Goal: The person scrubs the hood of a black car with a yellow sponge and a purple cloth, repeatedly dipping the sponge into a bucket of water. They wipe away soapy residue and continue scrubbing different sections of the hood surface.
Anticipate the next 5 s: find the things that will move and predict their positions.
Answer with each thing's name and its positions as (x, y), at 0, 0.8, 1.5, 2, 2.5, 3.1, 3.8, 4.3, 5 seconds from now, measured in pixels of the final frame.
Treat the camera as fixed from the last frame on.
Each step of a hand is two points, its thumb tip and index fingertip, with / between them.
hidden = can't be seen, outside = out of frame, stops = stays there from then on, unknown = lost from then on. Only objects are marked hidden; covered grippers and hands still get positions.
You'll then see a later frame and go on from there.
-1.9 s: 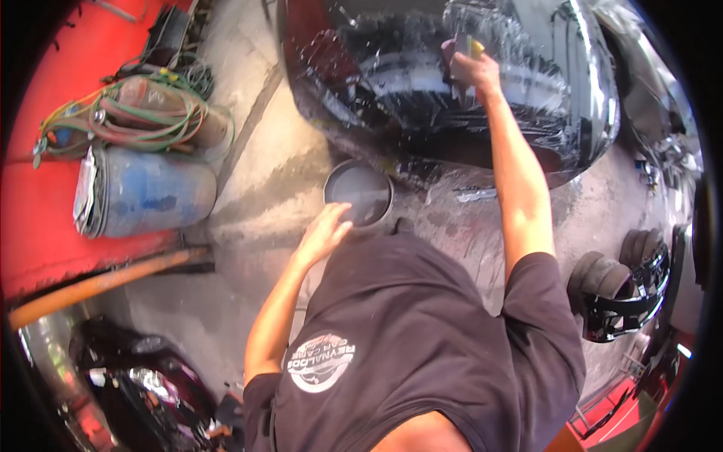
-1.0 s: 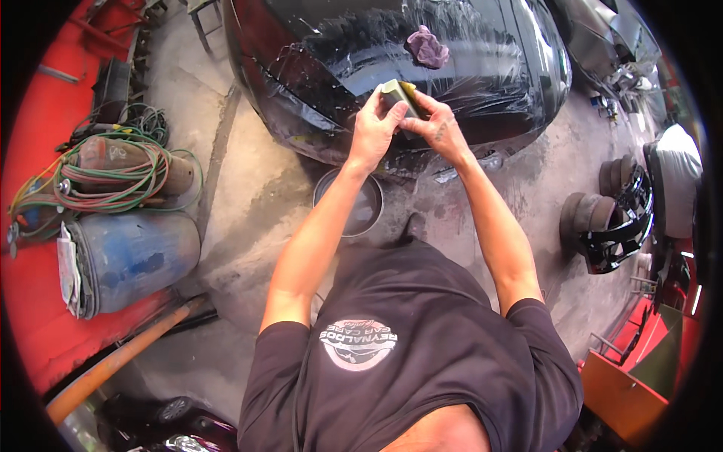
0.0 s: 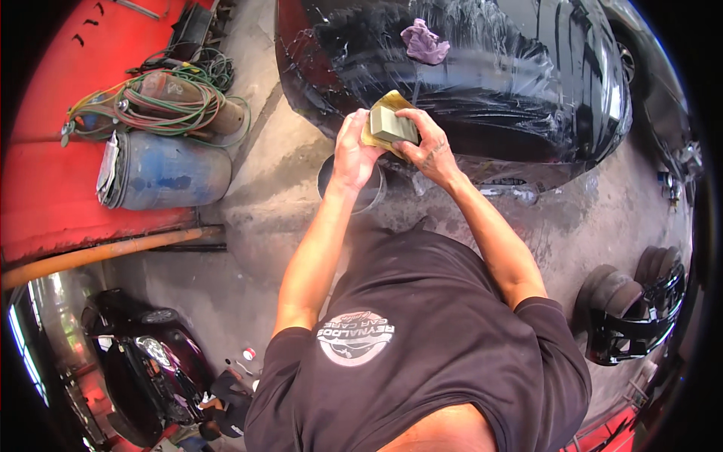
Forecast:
yellow sponge block wrapped in gray sandpaper: (391, 124) (373, 119) (357, 117) (359, 258) (372, 287) (370, 285) (428, 261) (427, 129) (407, 127)
purple cloth: (425, 42) (425, 42) (425, 42) (417, 42) (430, 76) (462, 88) (507, 88) (477, 56) (475, 43)
left hand: (355, 113)/(371, 109) (356, 116)/(362, 105) (350, 119)/(361, 115) (355, 248)/(340, 245) (374, 279)/(361, 276) (372, 279)/(359, 274) (431, 251)/(407, 253) (442, 131)/(422, 128) (415, 124)/(400, 126)
right hand: (397, 142)/(400, 114) (388, 124)/(407, 88) (378, 146)/(364, 123) (414, 66)/(403, 43) (433, 99)/(428, 90) (452, 103)/(443, 88) (507, 108)/(495, 94) (481, 70)/(462, 55) (477, 57)/(461, 38)

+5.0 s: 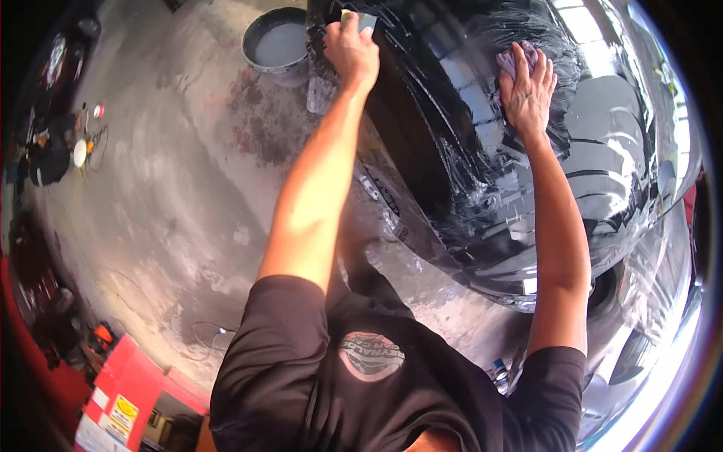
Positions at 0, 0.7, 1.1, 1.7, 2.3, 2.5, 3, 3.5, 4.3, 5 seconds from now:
yellow sponge block wrapped in gray sandpaper: (358, 23) (381, 26) (443, 123) (387, 31) (355, 29) (395, 107) (357, 48) (343, 25) outside (412, 128)
purple cloth: (520, 62) (524, 73) (526, 77) (521, 69) (518, 70) (526, 73) (525, 70) stops
left hand: (367, 30)/(354, 15) (393, 34)/(380, 16) (444, 135)/(446, 115) (395, 41)/(390, 27) (361, 39)/(352, 28) (403, 119)/(394, 105) (366, 59)/(356, 50) (354, 36)/(344, 26) (358, 6)/outside (409, 141)/(410, 124)
right hand: (503, 71)/(514, 41) (505, 78)/(520, 51) (507, 81)/(525, 56) (502, 78)/(519, 51) (503, 75)/(516, 49) (513, 80)/(527, 55) (509, 78)/(522, 52) stops

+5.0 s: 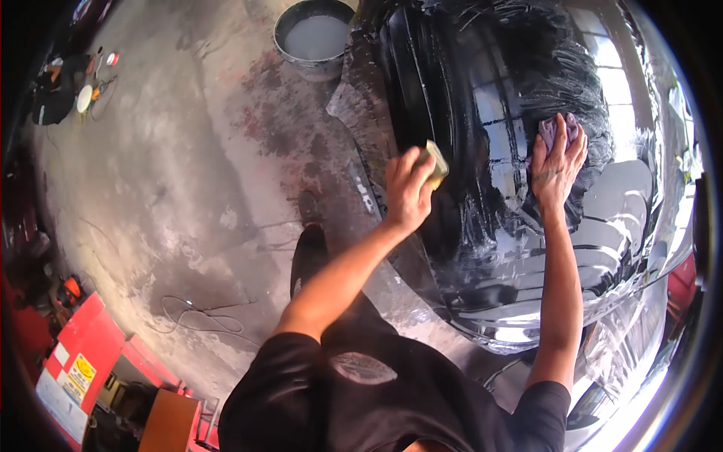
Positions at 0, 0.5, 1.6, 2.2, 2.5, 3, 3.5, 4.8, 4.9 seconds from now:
yellow sponge block wrapped in gray sandpaper: (434, 164) (424, 161) hidden (473, 88) (489, 101) (511, 94) (509, 54) (497, 144) (506, 37)
purple cloth: (558, 132) (560, 133) (554, 122) (551, 131) (579, 159) (575, 155) (573, 151) (574, 160) (571, 150)
left hand: (427, 176)/(433, 159) (425, 175)/(422, 159) (388, 50)/(386, 39) (472, 100)/(474, 82) (483, 112)/(490, 98) (504, 106)/(508, 95) (507, 66)/(511, 52) (484, 148)/(501, 133) (498, 52)/(505, 42)
right hand: (542, 134)/(563, 111) (543, 134)/(563, 113) (535, 123)/(555, 99) (535, 137)/(546, 109) (566, 162)/(583, 139) (561, 156)/(581, 135) (558, 156)/(579, 132) (559, 162)/(580, 140) (558, 155)/(579, 132)

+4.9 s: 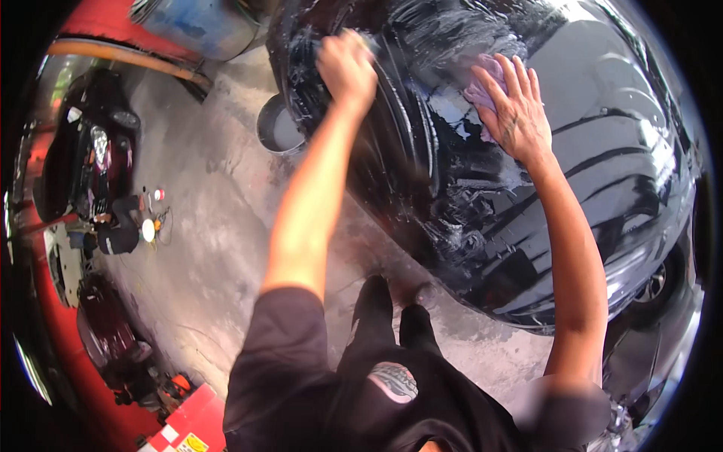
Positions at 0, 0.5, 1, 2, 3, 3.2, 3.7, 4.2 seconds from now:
yellow sponge block wrapped in gray sandpaper: (361, 47) (360, 67) (333, 52) (299, 33) (306, 67) (332, 117) (321, 59) (329, 27)
purple cloth: (487, 85) (496, 87) (495, 85) (500, 86) (506, 88) (514, 92) (507, 89) (497, 87)
left hand: (366, 64)/(364, 52) (364, 86)/(358, 68) (346, 70)/(337, 60) (309, 43)/(301, 35) (314, 80)/(304, 73) (335, 123)/(321, 110) (332, 73)/(324, 61) (341, 41)/(334, 30)
right hand: (482, 100)/(474, 62) (489, 105)/(482, 66) (493, 107)/(484, 67) (496, 109)/(487, 68) (501, 109)/(495, 68) (508, 111)/(502, 71) (503, 111)/(497, 72) (496, 111)/(488, 69)

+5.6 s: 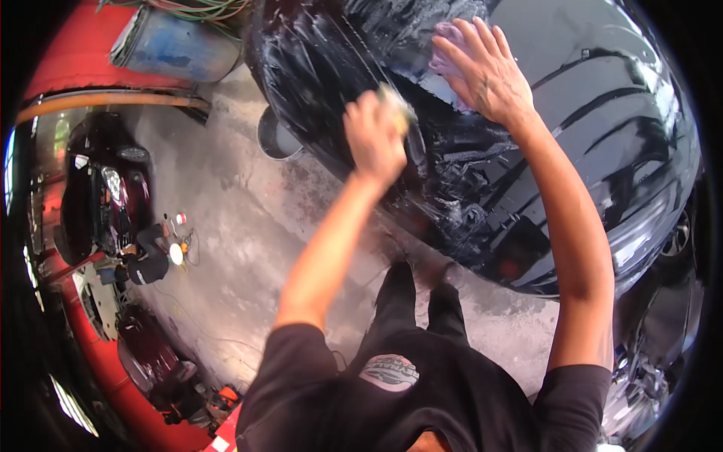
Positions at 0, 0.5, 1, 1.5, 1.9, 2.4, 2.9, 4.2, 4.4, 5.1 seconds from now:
yellow sponge block wrapped in gray sandpaper: (394, 107) (408, 97) (404, 88) (405, 76) (432, 151) (441, 119) (440, 87) (406, 108) (357, 43) (354, 47)
purple cloth: (452, 52) (472, 48) (501, 53) (496, 52) (496, 55) (492, 52) (494, 52) (502, 54) stops
left hand: (392, 117)/(384, 97) (403, 111)/(397, 86) (405, 100)/(397, 81) (407, 87)/(400, 63) (432, 151)/(428, 123) (441, 123)/(438, 98) (440, 94)/(435, 69) (406, 111)/(396, 81) (362, 61)/(353, 40) (360, 57)/(348, 43)
right hand: (448, 70)/(433, 35) (468, 68)/(458, 34) (498, 70)/(490, 34) (492, 72)/(484, 35) (494, 69)/(488, 33) (492, 68)/(486, 32) (491, 70)/(485, 33) (502, 72)/(495, 36) (496, 71)/(487, 34) (502, 72)/(491, 33)

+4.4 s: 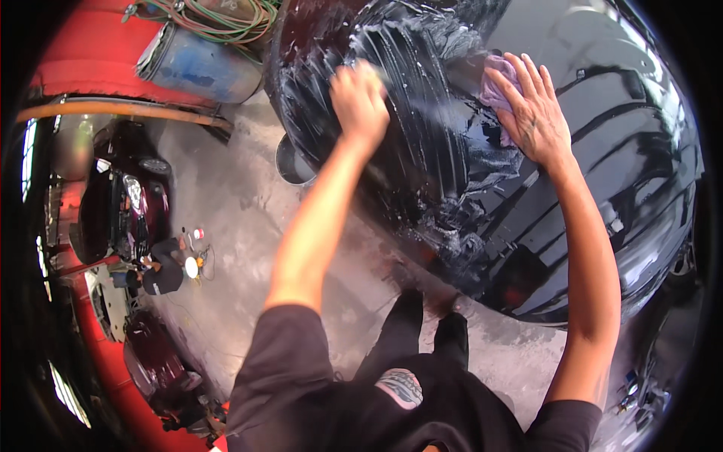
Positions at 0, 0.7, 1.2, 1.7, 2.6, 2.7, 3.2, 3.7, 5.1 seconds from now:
yellow sponge block wrapped in gray sandpaper: (372, 77) (369, 81) (394, 90) (424, 117) (438, 68) (453, 154) (466, 179) (461, 179) (407, 153)
left hand: (377, 95)/(368, 74) (375, 91)/(364, 76) (395, 97)/(386, 82) (423, 122)/(416, 100) (440, 78)/(430, 60) (458, 152)/(454, 128) (466, 170)/(462, 147) (461, 175)/(460, 148) (410, 156)/(398, 137)

